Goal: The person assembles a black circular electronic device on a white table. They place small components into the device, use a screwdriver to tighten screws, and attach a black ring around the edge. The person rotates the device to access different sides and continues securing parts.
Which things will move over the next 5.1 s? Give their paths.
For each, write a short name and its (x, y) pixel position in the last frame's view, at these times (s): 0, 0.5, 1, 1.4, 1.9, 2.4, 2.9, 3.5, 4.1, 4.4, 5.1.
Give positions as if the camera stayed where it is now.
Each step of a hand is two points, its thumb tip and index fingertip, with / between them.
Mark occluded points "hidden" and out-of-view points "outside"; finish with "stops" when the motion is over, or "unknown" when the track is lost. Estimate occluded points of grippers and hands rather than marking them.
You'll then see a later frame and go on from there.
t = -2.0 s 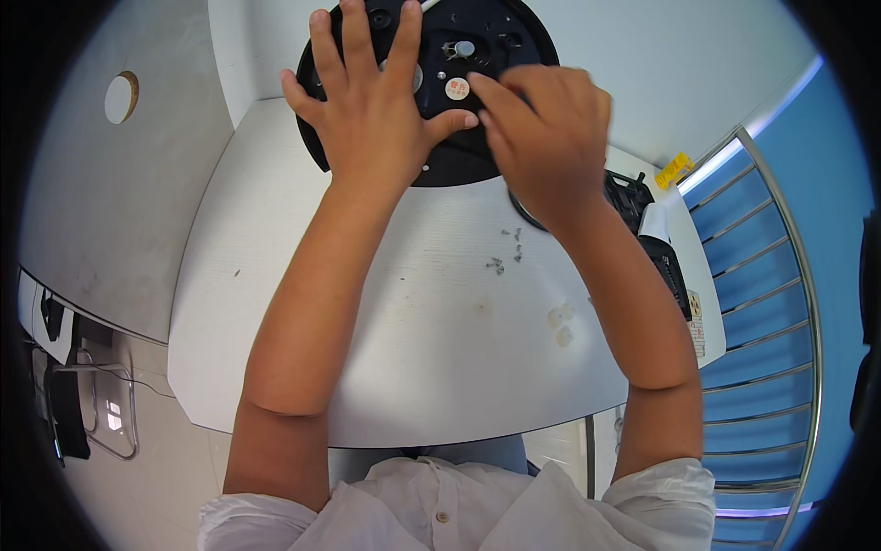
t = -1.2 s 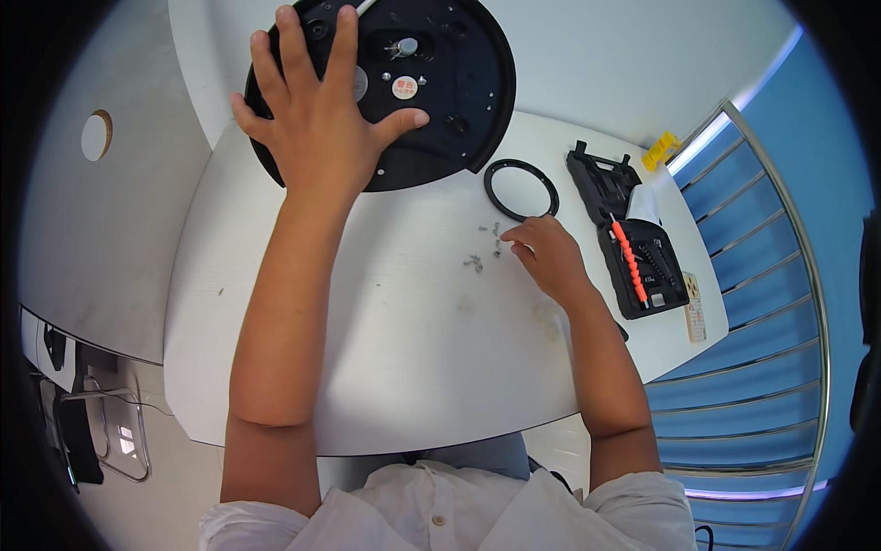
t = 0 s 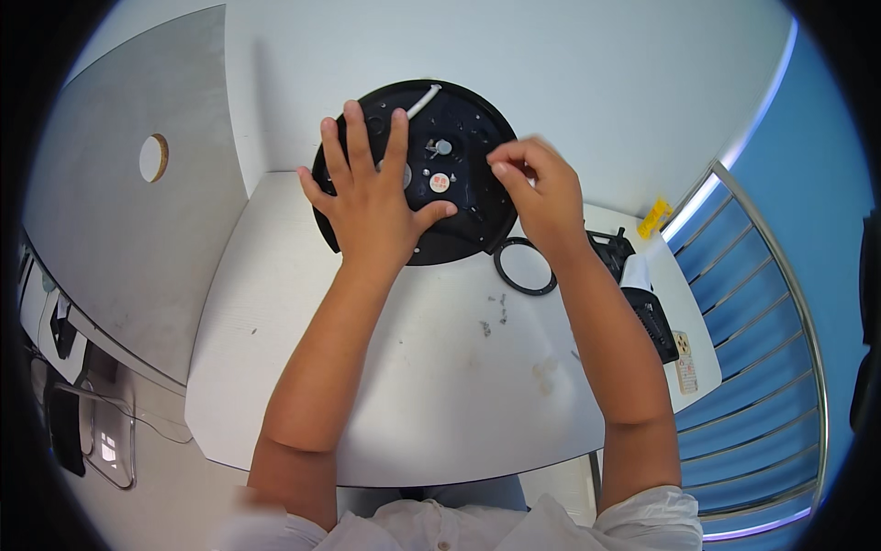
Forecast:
small silver screw: (490, 163) (465, 126) (466, 117) (462, 124) (462, 124) hidden hidden hidden hidden hidden hidden
left hand: (442, 210)/(403, 114) (446, 213)/(407, 115) (446, 212)/(406, 116) (445, 209)/(405, 112) (448, 203)/(409, 111) (423, 205)/(392, 112) unknown
right hand: (497, 167)/(492, 163) (473, 130)/(469, 126) (467, 127)/(469, 119) (488, 130)/(485, 124) (504, 320)/(500, 321) (501, 333)/(497, 328) (502, 335)/(495, 334) (490, 320)/(490, 322) (530, 319)/(523, 315) (518, 355)/(510, 343) (505, 338)/(503, 337)

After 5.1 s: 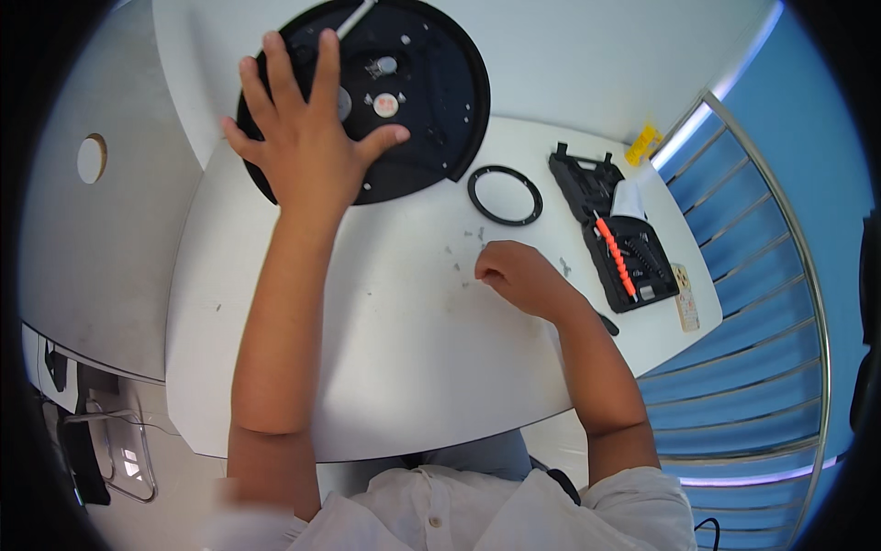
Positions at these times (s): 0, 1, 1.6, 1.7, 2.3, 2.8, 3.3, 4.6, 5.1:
small silver screw: hidden (378, 41) (374, 35) (375, 36) hidden hidden hidden hidden (422, 33)
right hand: (489, 278)/(487, 277) (393, 46)/(388, 43) (392, 43)/(386, 40) (394, 44)/(387, 40) (399, 43)/(393, 41) (396, 386)/(368, 324) (315, 199)/(312, 178) (358, 276)/(357, 269) (441, 48)/(438, 39)

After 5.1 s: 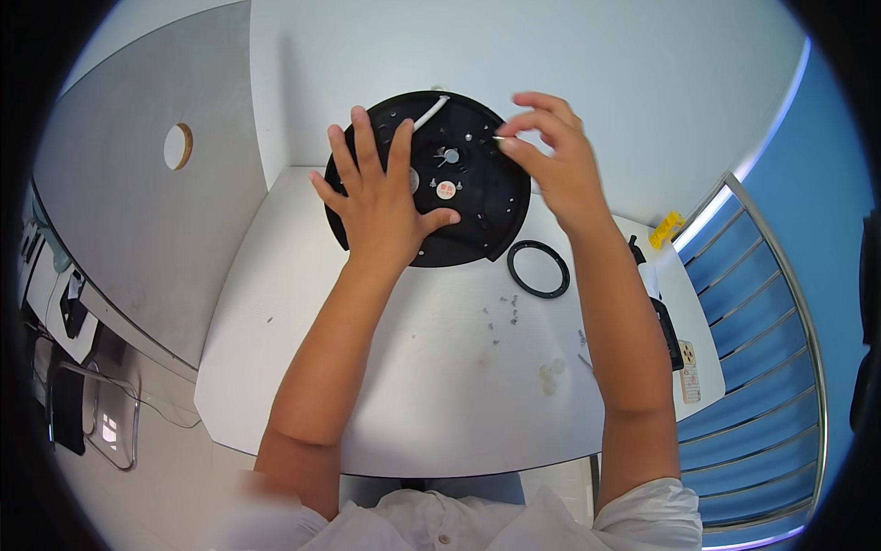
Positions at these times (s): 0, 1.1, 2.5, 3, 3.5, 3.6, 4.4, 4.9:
black circular device: (428, 179) (434, 181) (439, 181) stops
black-handled screwdriver: (588, 365) hidden (630, 365) (517, 234) (515, 230) (516, 229) (499, 219) (498, 211)
small silver screw: (497, 136) hidden (464, 139) stops
left hand: (442, 215)/(407, 125) (461, 220)/(431, 129) (453, 217)/(421, 128) (459, 219)/(429, 127) unknown
right hand: (507, 146)/(505, 137) (463, 138)/(467, 131) (616, 372)/(624, 360) (520, 255)/(533, 240) (517, 250)/(530, 235) (517, 249)/(529, 234) (510, 240)/(514, 225) (509, 229)/(523, 212)

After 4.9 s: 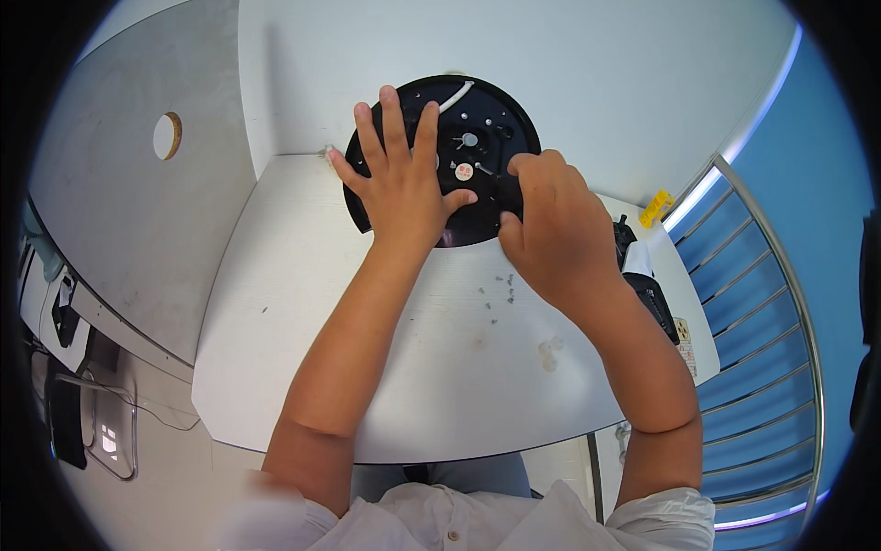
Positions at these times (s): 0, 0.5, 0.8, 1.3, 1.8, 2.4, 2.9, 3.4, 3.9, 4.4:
right hand: (509, 203)/(523, 187) (512, 199)/(527, 181) (501, 202)/(526, 201) (501, 219)/(526, 211) (490, 202)/(520, 194) (494, 212)/(520, 201) (506, 201)/(532, 202) (488, 199)/(524, 200) (486, 210)/(520, 200) (501, 209)/(533, 200)

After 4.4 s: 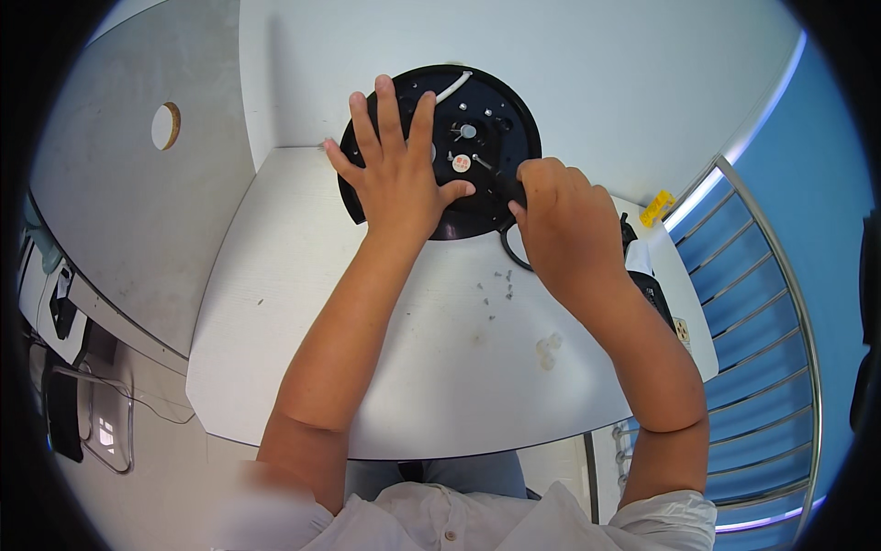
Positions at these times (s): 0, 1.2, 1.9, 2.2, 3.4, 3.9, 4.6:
black-handled screwdriver: (504, 180) (514, 173) (507, 171) (524, 176) (482, 191) (479, 190) (478, 181)
right hand: (500, 202)/(533, 193) (530, 204)/(550, 194) (500, 183)/(544, 189) (524, 196)/(552, 192) (499, 221)/(492, 195) (494, 219)/(489, 192) (492, 205)/(490, 179)

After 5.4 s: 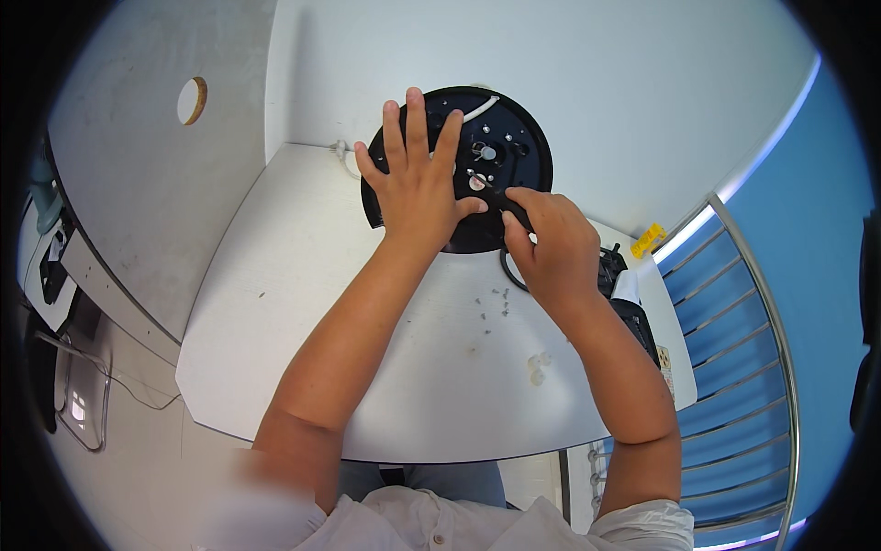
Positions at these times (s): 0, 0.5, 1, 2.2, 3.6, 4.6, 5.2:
black-handled screwdriver: (502, 200) (504, 192) (500, 184) (502, 186) (502, 195) (500, 180) (497, 174)
right hand: (504, 215)/(513, 196) (504, 216)/(525, 196) (489, 198)/(513, 197) (501, 200)/(523, 196) (489, 207)/(528, 197) (498, 199)/(516, 175) (495, 186)/(514, 175)

